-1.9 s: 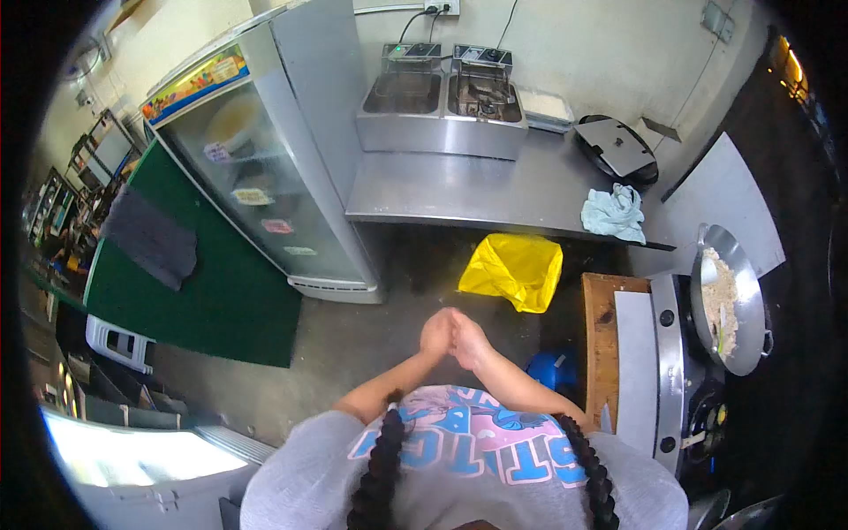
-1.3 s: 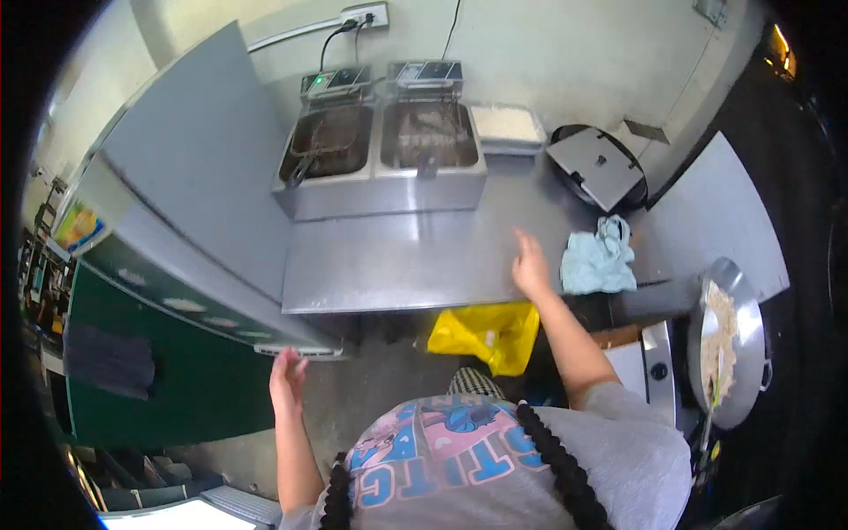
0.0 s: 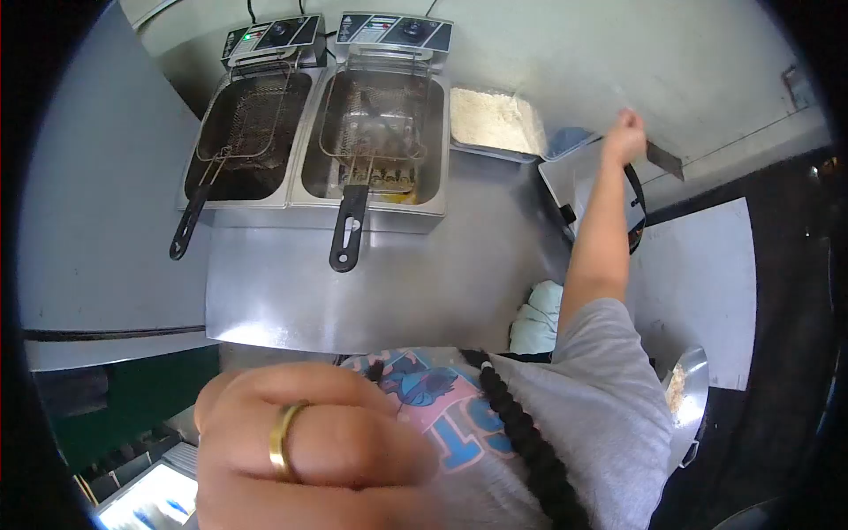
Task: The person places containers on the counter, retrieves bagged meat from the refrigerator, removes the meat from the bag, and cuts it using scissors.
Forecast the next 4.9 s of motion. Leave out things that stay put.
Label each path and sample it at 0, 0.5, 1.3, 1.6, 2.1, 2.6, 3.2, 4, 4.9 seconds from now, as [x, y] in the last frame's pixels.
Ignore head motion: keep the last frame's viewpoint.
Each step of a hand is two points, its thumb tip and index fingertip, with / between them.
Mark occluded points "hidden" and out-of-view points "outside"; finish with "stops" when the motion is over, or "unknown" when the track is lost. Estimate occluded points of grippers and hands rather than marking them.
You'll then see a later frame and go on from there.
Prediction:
clear container of breadcrumbs: [496, 121] [496, 121] [490, 118] [512, 134] [497, 298] [263, 308] [246, 284] stops
clear container of white flour: [496, 152] [496, 152] [496, 152] [496, 152] [496, 152] [496, 152] [496, 152] [496, 165] [460, 292]
clear plastic lid: [583, 126] [619, 196] stops
clear plastic lid: hidden hidden hidden hidden [491, 128] [491, 128] [491, 128] [496, 163] [507, 271]
left hand: outside [602, 520]/[595, 527] [373, 344]/[384, 325] [325, 360]/[331, 348] [308, 380]/[314, 371] [278, 374]/[281, 355] [248, 347]/[234, 332] [304, 350]/[306, 338] [414, 325]/[406, 301]
right hand: [625, 110]/[626, 111] [626, 237]/[629, 237] [539, 134]/[542, 135] [565, 147]/[567, 148] [579, 310]/[579, 311] [317, 312]/[326, 311] [468, 196]/[470, 192] [467, 200]/[469, 190] [543, 310]/[549, 305]

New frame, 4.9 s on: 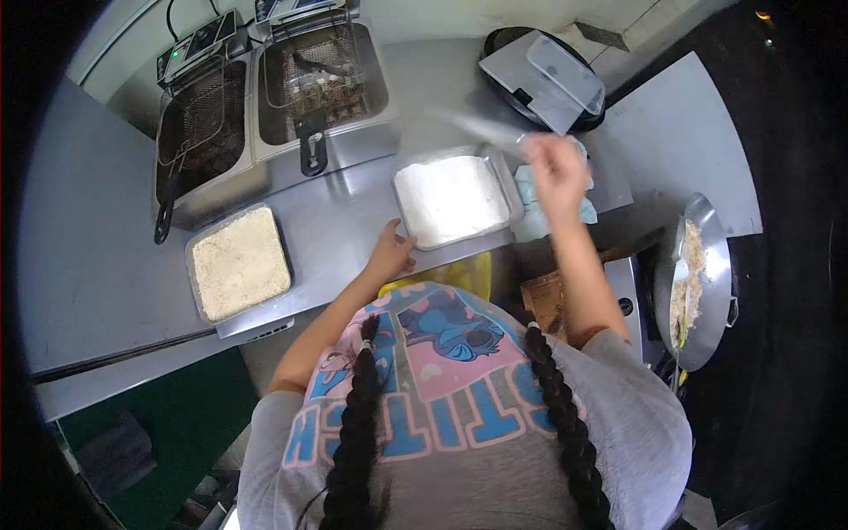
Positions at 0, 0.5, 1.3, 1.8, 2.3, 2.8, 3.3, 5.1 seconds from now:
clear container of breadcrumbs: [240, 262] [240, 262] [220, 280] [234, 286] stops
clear plastic lid: [480, 129] [574, 78] [562, 74] [562, 74] [562, 74] [562, 74] [562, 74] hidden
glass refrigerator door: [152, 368] [152, 368] [152, 368] [152, 368] [138, 341] [149, 427] [185, 470] [278, 477]
left hand: [415, 235]/[401, 218] [389, 233]/[383, 213] [272, 302]/[246, 280] [116, 395]/[117, 392] [102, 383]/[109, 370] [148, 464]/[151, 452] [208, 518]/[219, 513] unknown
right hand: [530, 149]/[534, 143] [605, 103]/[599, 104] [405, 234]/[397, 216] [380, 307]/[378, 288] [363, 376]/[355, 359] [395, 462]/[393, 453] [377, 516]/[374, 509] unknown

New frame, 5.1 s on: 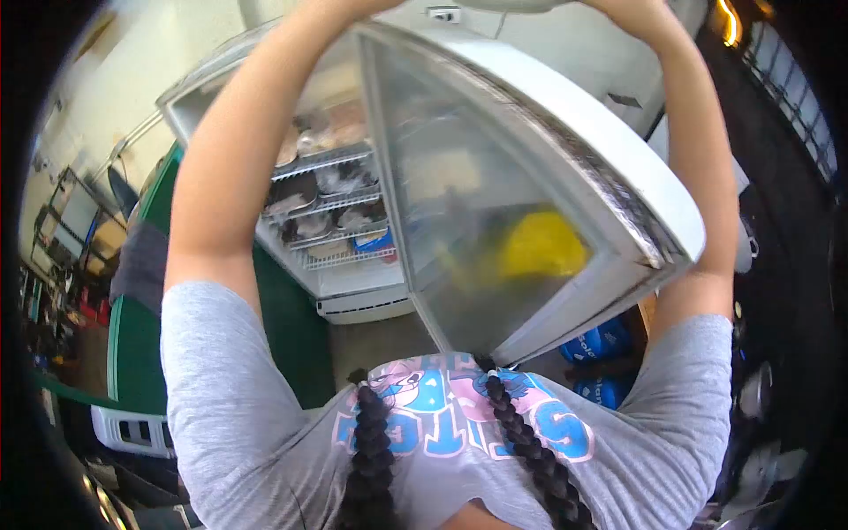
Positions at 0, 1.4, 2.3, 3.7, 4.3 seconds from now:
glass refrigerator door: [510, 212] [510, 212] [473, 183] [359, 225] [296, 200]
marinated meat slice: hidden hidden [281, 140] [336, 425] [478, 434]
clear plastic bag: hidden hidden [281, 140] [337, 423] [475, 423]

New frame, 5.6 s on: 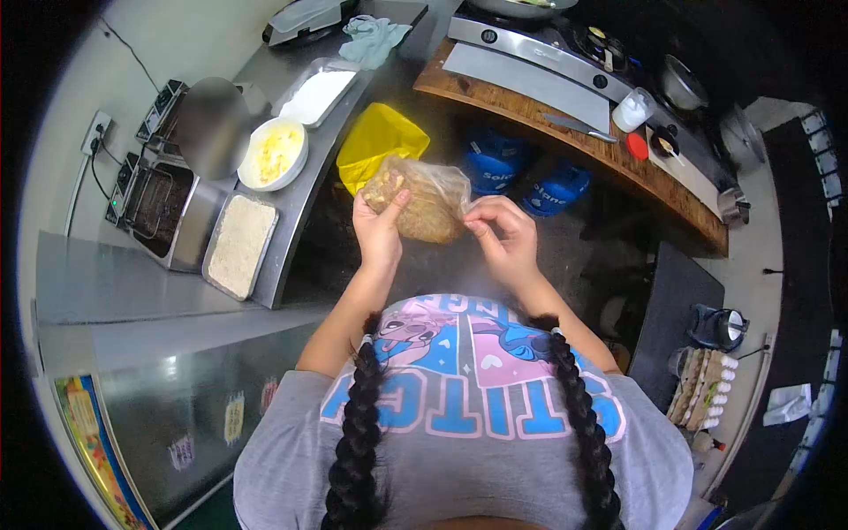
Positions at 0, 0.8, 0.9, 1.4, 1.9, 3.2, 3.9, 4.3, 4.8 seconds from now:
marinated meat slice: [413, 205] [402, 88] [404, 68] [370, 38] [357, 34] [408, 33] [508, 67] [575, 136] [651, 350]
clear plastic bag: [424, 196] [414, 82] [417, 62] [386, 34] [373, 29] [398, 32] [509, 68] [576, 141] [645, 364]
left hand: [407, 189]/[389, 172] [402, 84]/[384, 75] [403, 65]/[384, 58] [355, 34]/[342, 29] [356, 23]/[344, 19] [367, 37]/[364, 35] [502, 75]/[514, 68] [561, 155]/[573, 155] [645, 340]/[655, 342]
right hand: [474, 215]/[475, 212] [440, 93]/[439, 75] [439, 72]/[435, 54] [427, 17]/outside [389, 39]/[384, 30] [415, 21]/[414, 17] [513, 69]/[520, 66] [585, 137]/[595, 133] [660, 369]/[658, 368]

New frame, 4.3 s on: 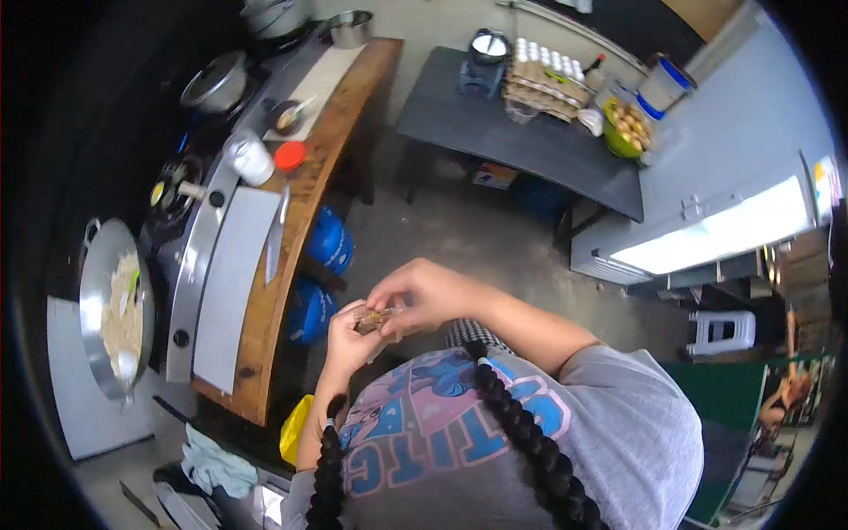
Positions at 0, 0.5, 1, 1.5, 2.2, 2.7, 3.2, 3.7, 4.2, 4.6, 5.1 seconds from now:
marinated meat slice: [372, 318] [583, 223] [600, 164] [579, 121] [573, 91] [557, 122] [492, 213] [411, 423] [329, 463] outside outside
clear plastic bag: [380, 318] [592, 230] [606, 168] [584, 121] [581, 94] [563, 120] [495, 208] [408, 415] [317, 455] [297, 458] [307, 442]
left hand: [388, 325]/[384, 309] [570, 226]/[571, 213] [601, 160]/[597, 153] [585, 120]/[580, 115] [569, 88]/[571, 82] [561, 124]/[558, 115] [506, 223]/[498, 221] [422, 445]/[388, 454] [337, 484]/[329, 490] outside outside
right hand: [393, 324]/[378, 303] [601, 216]/[597, 215] [630, 175]/[627, 180] [594, 119]/[592, 122] [589, 95]/[586, 99] [559, 114]/[554, 115] [474, 182]/[470, 191] [353, 383]/[362, 394] [279, 438]/[290, 437] [274, 424]/[284, 421] [288, 448]/[294, 446]

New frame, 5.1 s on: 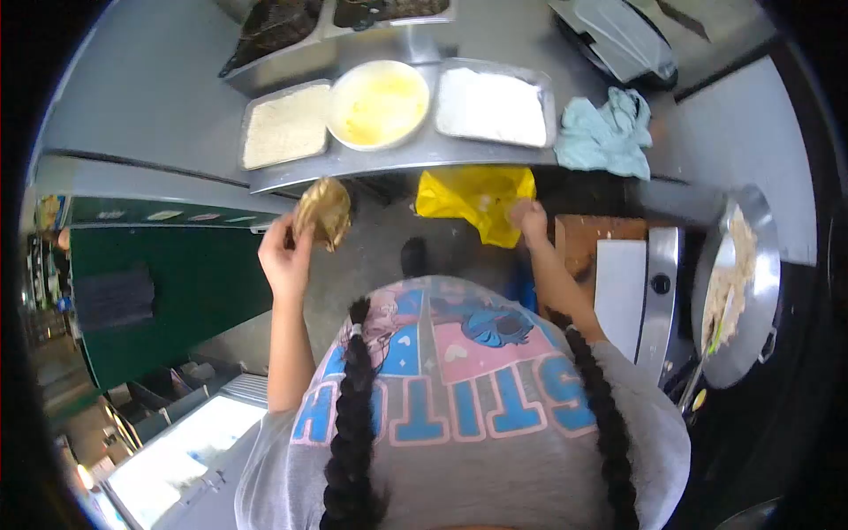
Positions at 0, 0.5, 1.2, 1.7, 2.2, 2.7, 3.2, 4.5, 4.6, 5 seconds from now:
marinated meat slice: [323, 212] [313, 242] [543, 211] [416, 218] [308, 329] [338, 211] [440, 165] [275, 433] [282, 461] [278, 492]
clear plastic bag: [501, 212] [482, 193] hidden hidden hidden hidden hidden hidden hidden hidden
light blue cloth: [604, 134] [604, 134] [604, 134] [605, 131] [601, 73] [483, 13] [483, 13] hidden hidden hidden
left hand: [309, 221]/[300, 212] [306, 252]/[296, 242] [525, 211]/[530, 194] [404, 235]/[398, 221] [302, 332]/[293, 332] [327, 220]/[319, 207] [435, 160]/[434, 146] [284, 438]/[279, 439] [290, 464]/[286, 465] [283, 494]/[284, 496]
right hand: [523, 198]/[516, 200] [486, 195]/[484, 188] [595, 332]/[603, 325] [600, 150]/[634, 135] [619, 61]/[636, 53] [529, 101]/[537, 82] [562, 366]/[566, 362] [411, 268]/[406, 257] [369, 288]/[365, 281] [281, 364]/[284, 355]

